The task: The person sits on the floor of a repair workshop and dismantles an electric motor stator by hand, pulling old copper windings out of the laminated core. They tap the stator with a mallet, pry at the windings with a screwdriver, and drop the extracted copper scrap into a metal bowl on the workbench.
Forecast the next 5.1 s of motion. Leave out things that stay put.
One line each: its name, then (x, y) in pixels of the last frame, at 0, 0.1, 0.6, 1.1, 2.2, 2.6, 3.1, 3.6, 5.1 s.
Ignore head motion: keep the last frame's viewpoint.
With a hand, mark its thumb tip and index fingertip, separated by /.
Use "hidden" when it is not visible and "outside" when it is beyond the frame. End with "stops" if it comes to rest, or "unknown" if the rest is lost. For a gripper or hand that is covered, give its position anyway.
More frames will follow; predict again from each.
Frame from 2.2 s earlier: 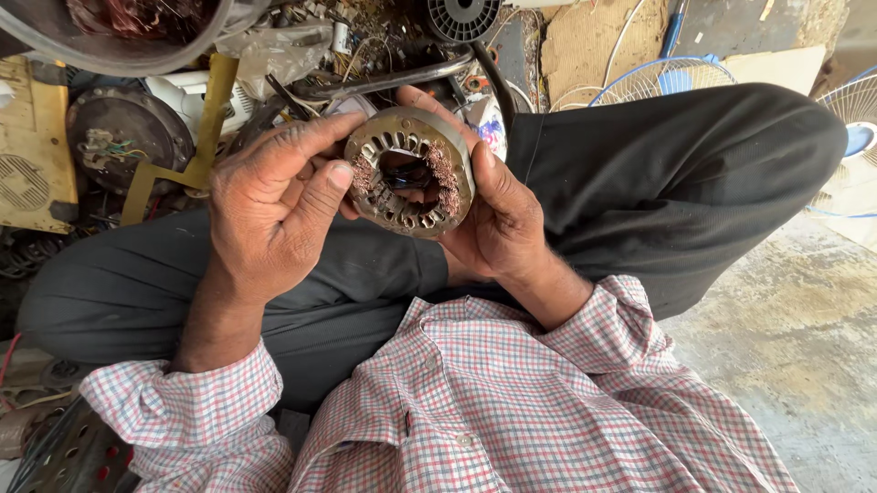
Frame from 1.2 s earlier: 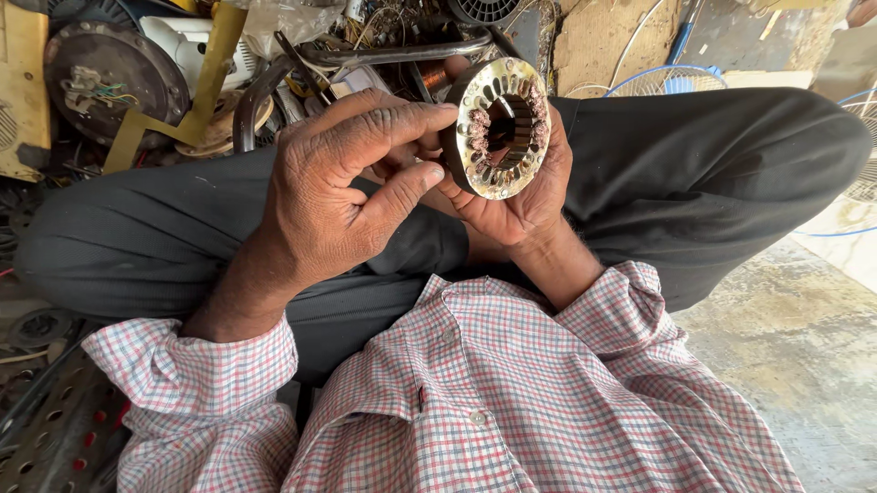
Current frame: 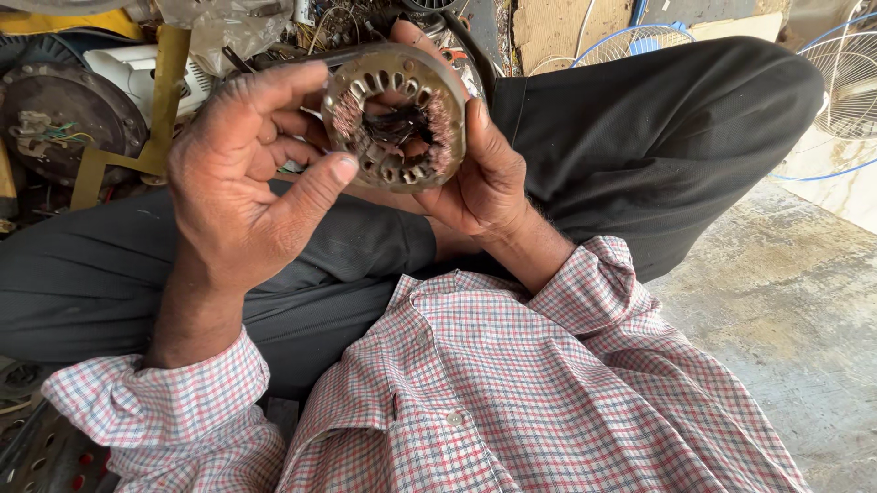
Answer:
round slotted motor stator core: (393, 118) (385, 118) (414, 137) (413, 162) (396, 145) (391, 140) (407, 137) (428, 122) (452, 127)
left hand: (345, 157)/(311, 76) (350, 156)/(311, 71) (348, 170)/(334, 123) (341, 179)/(323, 141) (331, 157)/(319, 114) (329, 150)/(317, 115) (335, 158)/(326, 117) (359, 203)/(371, 194) (351, 182)/(353, 168)
right hand: (485, 109)/(408, 47) (480, 117)/(408, 42) (501, 98)/(413, 52) (502, 121)/(408, 69) (493, 103)/(385, 96) (479, 105)/(390, 107) (493, 93)/(388, 95) (503, 79)/(400, 61) (514, 75)/(414, 53)

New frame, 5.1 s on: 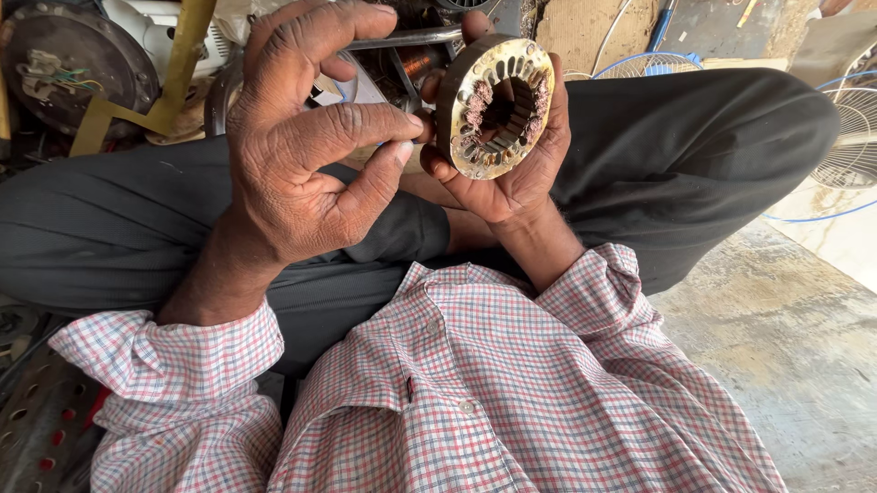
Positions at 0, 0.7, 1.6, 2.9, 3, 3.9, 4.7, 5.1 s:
round slotted motor stator core: (496, 107) (489, 117) (340, 88) (145, 270) (156, 278) outside outside (145, 257)
bundle of old copper windings: hidden hidden hidden (194, 243) (188, 256) hidden (23, 110) (254, 206)
left hand: (398, 144)/(406, 128) (410, 145)/(427, 112) (405, 86)/outside (235, 314)/(107, 181) (252, 325)/(131, 195) outside (63, 242)/outside (225, 316)/(141, 196)
right hand: (564, 62)/(472, 27) (563, 65)/(467, 34) (395, 126)/(389, 45) (249, 283)/(239, 230) (242, 316)/(237, 268) outside (122, 170)/(123, 128) (265, 220)/(290, 211)

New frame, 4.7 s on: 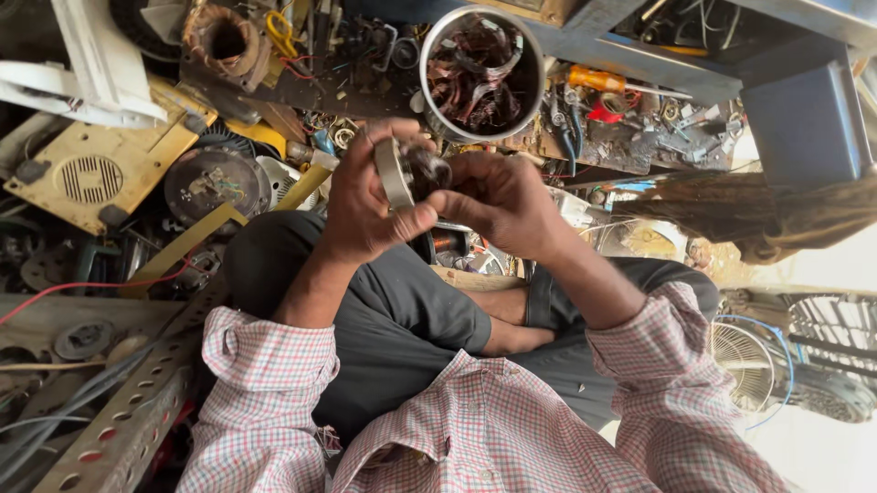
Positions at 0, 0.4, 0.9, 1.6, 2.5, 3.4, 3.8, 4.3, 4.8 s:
round slotted motor stator core: (397, 175) (440, 240) (416, 229) (351, 175) (355, 203) (440, 265) (449, 267) (448, 246) (453, 240)
bundle of old copper windings: (430, 168) (473, 241) (481, 159) (491, 53) hidden hidden hidden hidden hidden
bundle of old copper windings: hidden hidden hidden (375, 166) (490, 98) hidden hidden hidden hidden
left hand: (430, 216)/(410, 128) (455, 289)/(470, 207) (455, 283)/(448, 188) (356, 172)/(350, 133) (339, 183)/(368, 159) (417, 203)/(483, 248) (431, 204)/(483, 256) (415, 191)/(492, 230) (431, 206)/(473, 207)
right hand: (441, 203)/(434, 191) (483, 246)/(487, 249) (611, 186)/(610, 193) (515, 43)/(510, 62) (479, 137)/(485, 102) (471, 282)/(471, 239) (459, 258)/(471, 230) (627, 212)/(653, 187) (454, 258)/(462, 228)

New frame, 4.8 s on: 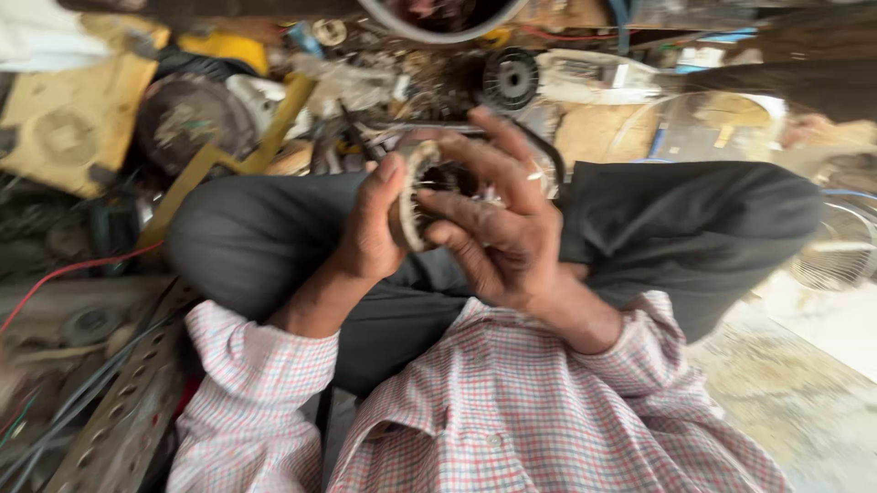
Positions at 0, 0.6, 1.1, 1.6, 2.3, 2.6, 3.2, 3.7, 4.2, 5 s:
round slotted motor stator core: (425, 196) (396, 195) (403, 173) (410, 153) (423, 157) (413, 155) (414, 159) (423, 161) (420, 164) (490, 204)
left hand: (386, 160)/(451, 143) (379, 167)/(418, 142) (379, 140)/(410, 150) (392, 150)/(389, 123) (408, 170)/(396, 106) (417, 182)/(410, 105) (432, 186)/(420, 111) (437, 195)/(422, 121) (414, 190)/(410, 116) (457, 155)/(511, 178)
right hand: (418, 232)/(420, 195) (420, 224)/(428, 212) (420, 200)/(436, 184) (446, 198)/(438, 163) (469, 166)/(457, 145) (458, 160)/(442, 152) (455, 153)/(455, 155) (543, 191)/(558, 143) (464, 188)/(458, 181) (518, 191)/(505, 154)

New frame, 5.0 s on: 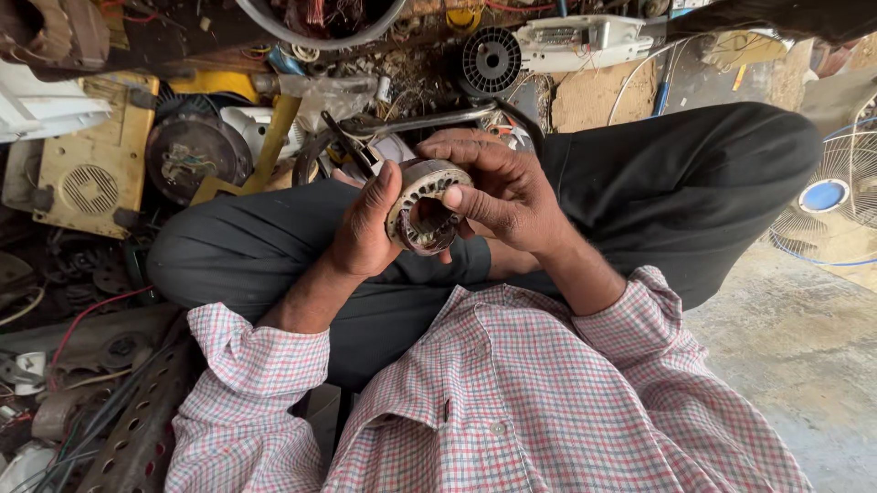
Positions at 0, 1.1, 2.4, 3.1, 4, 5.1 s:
round slotted motor stator core: (429, 208) (544, 172) (494, 177) (651, 60) (640, 87) (645, 70)
steel-headed mallet with wooden handle: hidden hidden hidden (177, 202) (698, 49) (662, 54)
left hand: (382, 164)/(455, 176) (541, 139)/(529, 108) (255, 216)/(245, 210) (289, 288)/(266, 265) (659, 124)/(674, 48) (638, 127)/(640, 56)
right hand: (451, 191)/(434, 155) (608, 134)/(544, 117) (483, 148)/(475, 157) (745, 49)/outside (707, 49)/(663, 24) (727, 46)/(667, 5)

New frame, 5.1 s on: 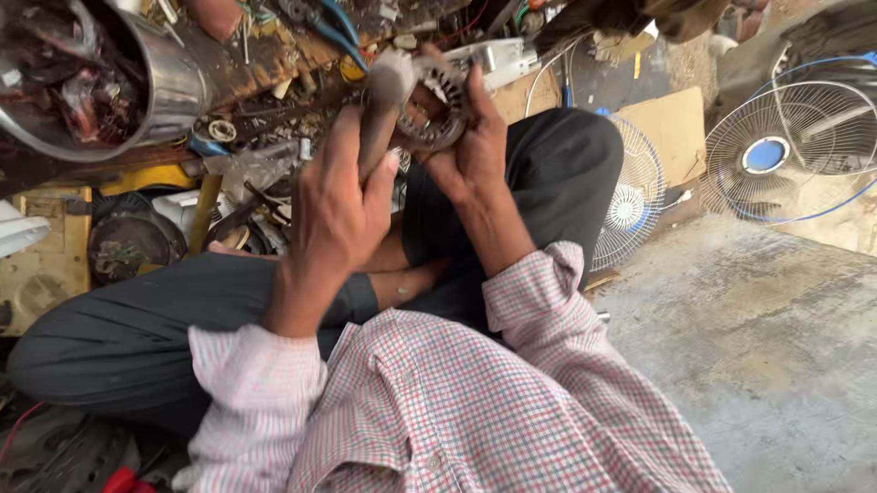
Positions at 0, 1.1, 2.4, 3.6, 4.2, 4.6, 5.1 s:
round slotted motor stator core: (430, 107) (439, 99) (416, 127) (416, 133) (411, 143) (407, 147) (422, 132)
steel-headed mallet with wooden handle: (384, 104) (380, 139) (385, 215) (350, 180) (313, 194) (360, 172) (362, 225)
left hand: (395, 163)/(362, 110) (388, 186)/(356, 132) (356, 254)/(337, 215) (335, 222)/(306, 182) (333, 237)/(301, 202) (354, 214)/(329, 172) (355, 223)/(328, 170)
right hand: (486, 73)/(429, 51) (496, 64)/(431, 37) (442, 88)/(409, 86) (433, 87)/(403, 95) (438, 88)/(392, 109) (431, 90)/(405, 112) (439, 91)/(406, 99)

